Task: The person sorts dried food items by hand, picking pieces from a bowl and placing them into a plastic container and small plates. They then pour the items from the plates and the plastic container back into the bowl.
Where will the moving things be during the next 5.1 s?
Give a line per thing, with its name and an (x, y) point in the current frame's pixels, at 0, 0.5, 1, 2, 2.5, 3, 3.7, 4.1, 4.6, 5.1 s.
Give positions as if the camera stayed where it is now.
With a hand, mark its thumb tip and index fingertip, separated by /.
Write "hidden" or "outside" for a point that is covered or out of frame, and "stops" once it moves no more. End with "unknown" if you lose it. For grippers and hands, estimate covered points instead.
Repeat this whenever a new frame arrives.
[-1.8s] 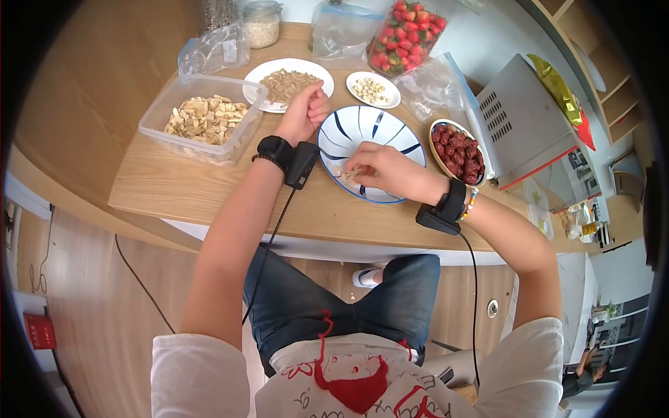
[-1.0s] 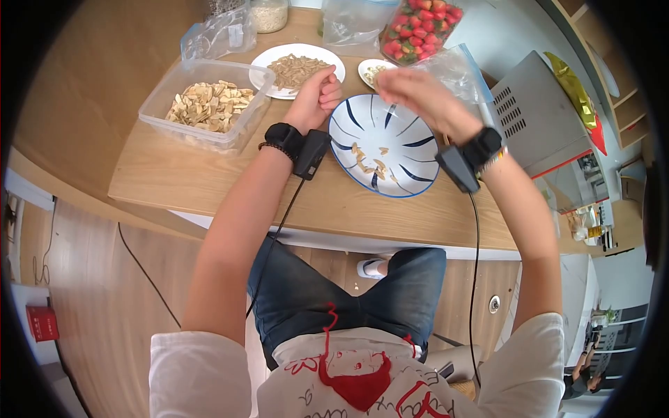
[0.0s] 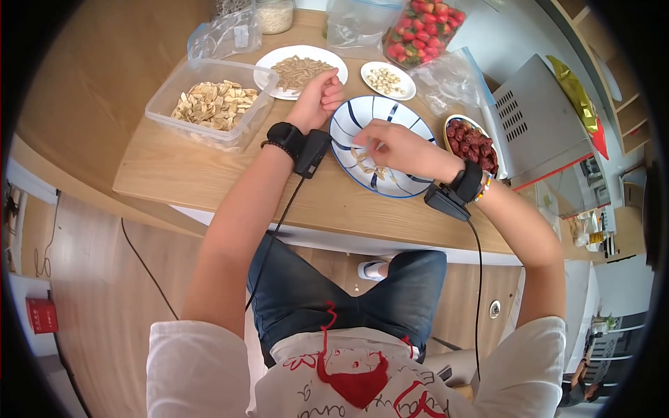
right hand: (375, 155)/(359, 147) (381, 175)/(366, 170) (385, 185)/(376, 178) (398, 186)/(386, 178) (388, 190)/(378, 184) (377, 187)/(369, 182) (378, 184)/(373, 183) (375, 182)/(371, 183) (401, 126)/(394, 130) (387, 92)/(368, 109)

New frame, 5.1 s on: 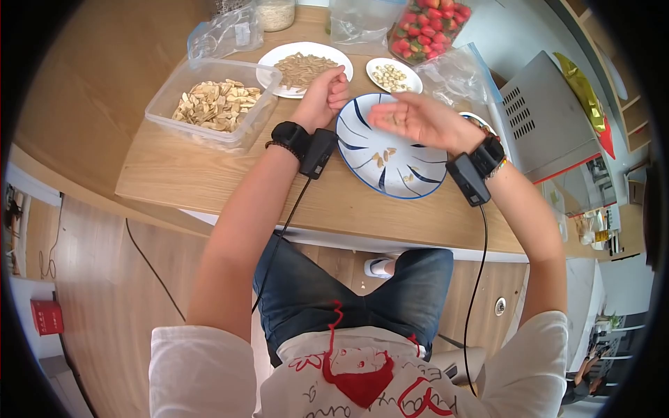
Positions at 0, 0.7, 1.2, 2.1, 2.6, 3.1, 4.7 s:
right hand: (394, 90)/(375, 108) (390, 74)/(378, 78) (391, 163)/(382, 151) (394, 169)/(388, 164) (398, 148)/(397, 142) (403, 168)/(400, 165) (395, 161)/(392, 155)

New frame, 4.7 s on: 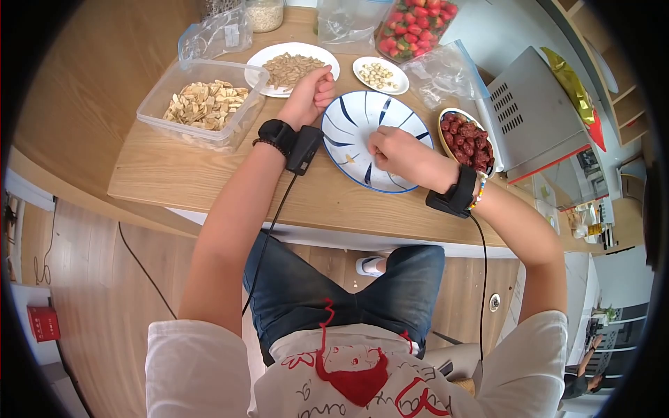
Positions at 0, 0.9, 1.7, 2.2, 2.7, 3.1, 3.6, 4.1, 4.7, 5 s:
right hand: (381, 156)/(378, 151) (328, 52)/(330, 44) (399, 174)/(394, 172) (388, 181)/(386, 180) (382, 171)/(382, 173) (375, 171)/(375, 167) (373, 176)/(377, 170) (247, 63)/(248, 57) (396, 174)/(387, 162) (389, 178)/(387, 173)

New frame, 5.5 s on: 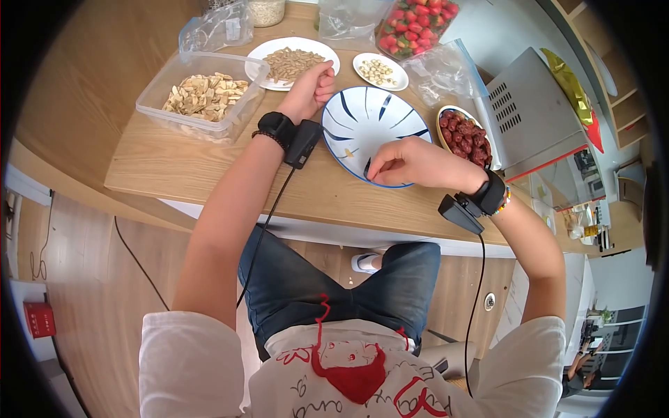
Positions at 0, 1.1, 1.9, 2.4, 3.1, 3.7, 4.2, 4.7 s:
right hand: (381, 180)/(377, 178) (337, 36)/(336, 37) (354, 158)/(356, 154) (363, 147)/(357, 142) (371, 56)/(358, 50) (441, 82)/(443, 110) (442, 96)/(441, 123) (441, 96)/(439, 120)

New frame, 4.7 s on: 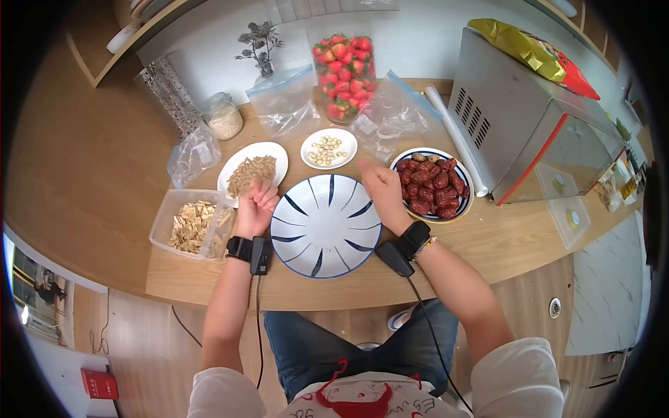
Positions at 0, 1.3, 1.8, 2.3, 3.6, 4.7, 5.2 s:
blue-ringed bowl with yellow rim: (431, 185) (431, 185) (431, 185) (431, 185) (431, 185) (422, 174) (353, 186)
pile of dried red dates: (431, 186) (431, 186) (431, 186) (431, 186) (431, 186) (422, 174) (350, 187)
left hand: (262, 186)/(252, 194) (255, 175)/(252, 192) (258, 174)/(250, 198) (258, 173)/(251, 196) (260, 167)/(255, 190) (260, 168)/(258, 186) (274, 170)/(286, 165)
right hand: (362, 164)/(374, 187) (354, 168)/(363, 183) (350, 172)/(366, 190) (352, 171)/(364, 194) (479, 190)/(481, 180) (468, 171)/(464, 162) (390, 162)/(385, 150)

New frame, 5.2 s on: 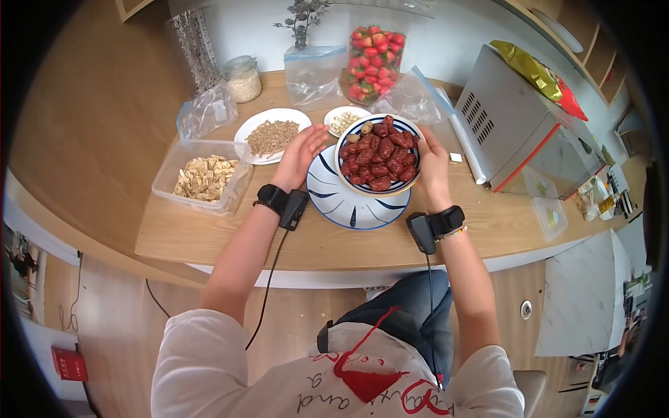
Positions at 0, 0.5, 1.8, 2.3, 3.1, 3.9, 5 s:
blue-ringed bowl with yellow rim: (379, 156) (379, 144) (384, 131) (402, 122) (436, 154) (438, 166) (439, 162)
pile of dried red dates: (378, 156) (373, 156) (362, 183) stops
left hand: (311, 128)/(321, 126) (336, 139)/(343, 127) (328, 134)/(341, 129) stops
right hand: (420, 138)/(414, 128) (421, 134)/(419, 120) (423, 133)/(416, 106) (445, 118)/(444, 94) (474, 160)/(472, 151) (475, 173)/(473, 165) (412, 123)/(403, 118)

